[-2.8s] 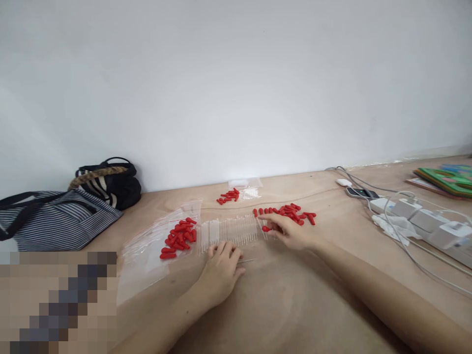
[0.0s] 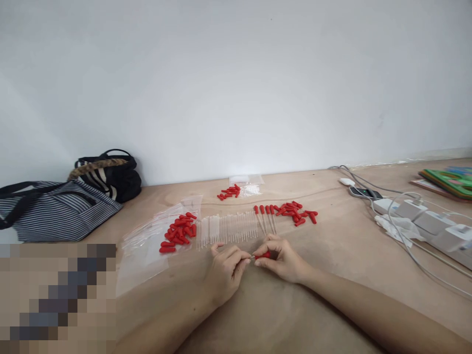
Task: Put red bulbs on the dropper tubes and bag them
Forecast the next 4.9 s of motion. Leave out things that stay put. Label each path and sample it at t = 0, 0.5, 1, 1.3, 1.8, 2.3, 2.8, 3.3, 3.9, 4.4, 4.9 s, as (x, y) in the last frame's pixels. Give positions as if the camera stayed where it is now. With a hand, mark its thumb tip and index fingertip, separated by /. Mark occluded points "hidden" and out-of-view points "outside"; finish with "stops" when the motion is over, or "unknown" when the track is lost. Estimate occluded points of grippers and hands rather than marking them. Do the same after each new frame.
red rubber bulb: (263, 256) (263, 256) (273, 222) (274, 205) (273, 207) stops
clear glass dropper tube: (243, 260) (243, 261) (255, 236) (269, 221) (274, 225) stops
red rubber bulb: hidden hidden hidden hidden hidden hidden (294, 207) (283, 215) (261, 254) stops
clear glass dropper tube: hidden hidden hidden hidden hidden (210, 225) (228, 234) (238, 257) stops
left hand: (246, 258)/(250, 263) (246, 257)/(248, 263) (243, 258)/(244, 251) (238, 256)/(241, 257) (220, 225)/(210, 225) (221, 219)/(216, 220) (235, 233)/(234, 236) (239, 259)/(238, 261) (236, 256)/(237, 261) (240, 258)/(246, 260) (241, 257)/(247, 261)
right hand: (254, 263)/(253, 259) (256, 262)/(251, 260) (270, 223)/(266, 216) (274, 204)/(270, 202) (262, 207)/(264, 202) (294, 206)/(294, 204) (292, 214)/(296, 213) (279, 218)/(280, 220) (261, 258)/(259, 257) (260, 259)/(257, 259) (257, 260)/(258, 260)

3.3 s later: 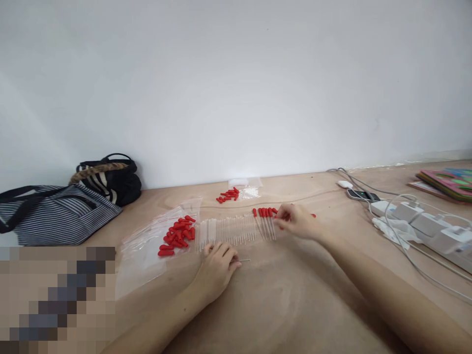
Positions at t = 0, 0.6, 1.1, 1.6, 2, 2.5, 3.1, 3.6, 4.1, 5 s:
red rubber bulb: (282, 217) (260, 256) (259, 259) (260, 258) (262, 259) (262, 258) (260, 251) (262, 207) (258, 212) (257, 212)
clear glass dropper tube: (237, 261) (238, 259) (239, 261) (240, 259) (241, 262) (241, 263) (242, 263) (262, 228) stops
left hand: (237, 262)/(236, 264) (235, 259)/(236, 264) (238, 261)/(244, 263) (239, 260)/(245, 264) (244, 263)/(248, 266) (245, 261)/(249, 266) (245, 262)/(251, 264) (232, 253)/(234, 257) (218, 229)/(210, 231) (218, 226)/(215, 235)
right hand: (277, 221)/(278, 223) (259, 260)/(257, 260) (259, 262)/(256, 262) (255, 263)/(256, 263) (254, 266)/(256, 268) (254, 264)/(255, 263) (257, 255)/(255, 252) (260, 206)/(262, 205) (263, 207)/(263, 205) (286, 217)/(287, 214)

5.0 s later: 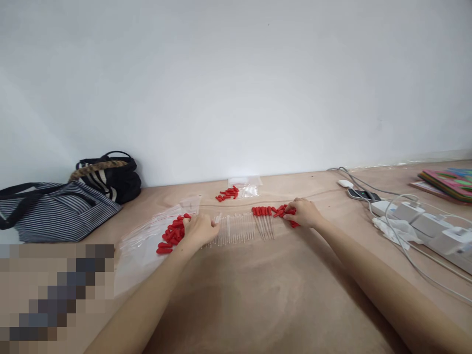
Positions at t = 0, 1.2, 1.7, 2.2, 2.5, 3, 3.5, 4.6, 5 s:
red rubber bulb: (289, 211) (261, 251) (259, 254) (259, 253) (259, 254) (261, 244) (273, 209) stops
clear glass dropper tube: (213, 228) (240, 256) (239, 258) (240, 258) (240, 259) (245, 259) (272, 226) (270, 230) (270, 230)
clear glass dropper tube: hidden hidden hidden hidden hidden hidden hidden (235, 237) (243, 257)
left hand: (217, 224)/(213, 234) (238, 255)/(238, 260) (240, 257)/(244, 261) (241, 258)/(245, 262) (243, 257)/(248, 261) (246, 259)/(251, 262) (223, 242)/(223, 243) (230, 239)/(229, 244) (235, 258)/(235, 264)
right hand: (285, 216)/(286, 213) (258, 257)/(256, 255) (255, 258)/(253, 257) (253, 257)/(252, 257) (252, 259)/(250, 257) (256, 248)/(255, 242) (267, 200)/(270, 201) (271, 220)/(277, 227) (267, 219)/(279, 229)

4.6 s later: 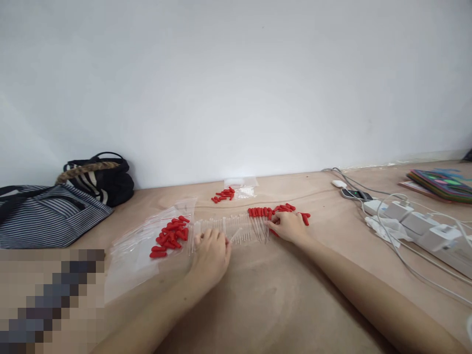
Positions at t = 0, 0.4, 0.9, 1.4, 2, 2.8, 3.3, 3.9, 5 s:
red rubber bulb: (274, 231) (271, 233) (271, 233) (271, 234) (257, 246) (256, 256) (256, 256) (258, 254) (264, 209)
clear glass dropper tube: (231, 239) (239, 259) (238, 259) (236, 259) (235, 256) (237, 258) (237, 258) (238, 261) (255, 234)
left hand: (226, 241)/(225, 246) (231, 261)/(231, 266) (231, 261)/(232, 266) (232, 260)/(233, 264) (233, 253)/(234, 258) (238, 258)/(242, 262) (239, 259)/(243, 262) (241, 259)/(247, 264) (237, 254)/(240, 249)
right hand: (267, 221)/(274, 227) (263, 220)/(275, 230) (265, 213)/(270, 220) (268, 233)/(279, 236) (256, 250)/(254, 249) (252, 260)/(254, 261) (249, 260)/(252, 260) (248, 262)/(248, 260) (261, 211)/(262, 207)

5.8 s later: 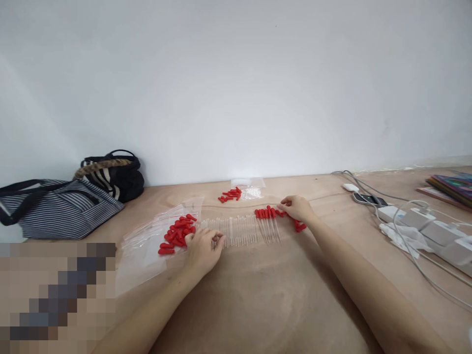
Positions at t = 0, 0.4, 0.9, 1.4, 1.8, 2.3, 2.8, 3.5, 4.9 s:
red rubber bulb: hidden hidden (286, 209) (277, 222) (269, 261) (268, 260) (267, 263) (267, 262) (277, 215)
clear glass dropper tube: hidden hidden (222, 230) (247, 260) (247, 269) (246, 265) (246, 266) (245, 266) (274, 243)
left hand: (222, 237)/(223, 240) (235, 224)/(227, 229) (232, 225)/(228, 228) (242, 258)/(239, 262) (239, 265)/(238, 270) (240, 265)/(241, 270) (244, 264)/(247, 270) (248, 265)/(249, 272) (244, 262)/(247, 252)
right hand: (279, 206)/(281, 206) (294, 209)/(291, 207) (285, 213)/(279, 214) (276, 226)/(275, 226) (267, 265)/(262, 264) (264, 264)/(262, 265) (261, 268)/(261, 269) (257, 267)/(258, 269) (273, 215)/(275, 213)

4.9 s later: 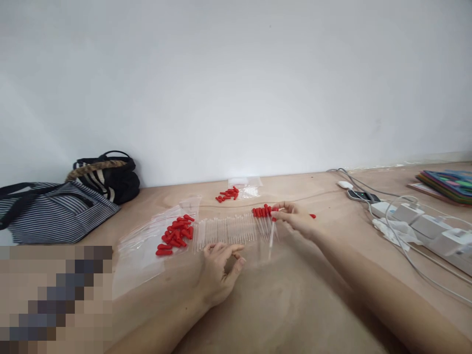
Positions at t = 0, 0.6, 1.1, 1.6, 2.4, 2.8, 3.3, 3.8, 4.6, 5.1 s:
clear glass dropper tube: (271, 241) (277, 228) (278, 229) (285, 229) stops
red rubber bulb: hidden hidden hidden hidden (279, 226) (272, 254) (271, 266) (268, 258) stops
clear glass dropper tube: hidden hidden hidden hidden (209, 230) (238, 253) (245, 267) stops
left hand: (242, 260)/(245, 251) (243, 260)/(244, 262) (224, 241)/(224, 244) (215, 226)/(211, 231) (217, 221)/(213, 226) (238, 253)/(235, 258) (241, 266)/(241, 268) (241, 261)/(241, 266) (247, 264)/(251, 268) (249, 265)/(251, 270)
right hand: (270, 214)/(272, 212) (272, 208)/(276, 208) (280, 214)/(281, 216) (287, 211)/(288, 214) (281, 230)/(283, 234) (273, 256)/(279, 258) (275, 266)/(269, 262) (267, 265)/(263, 261) (262, 267)/(261, 267) (260, 267)/(261, 268)

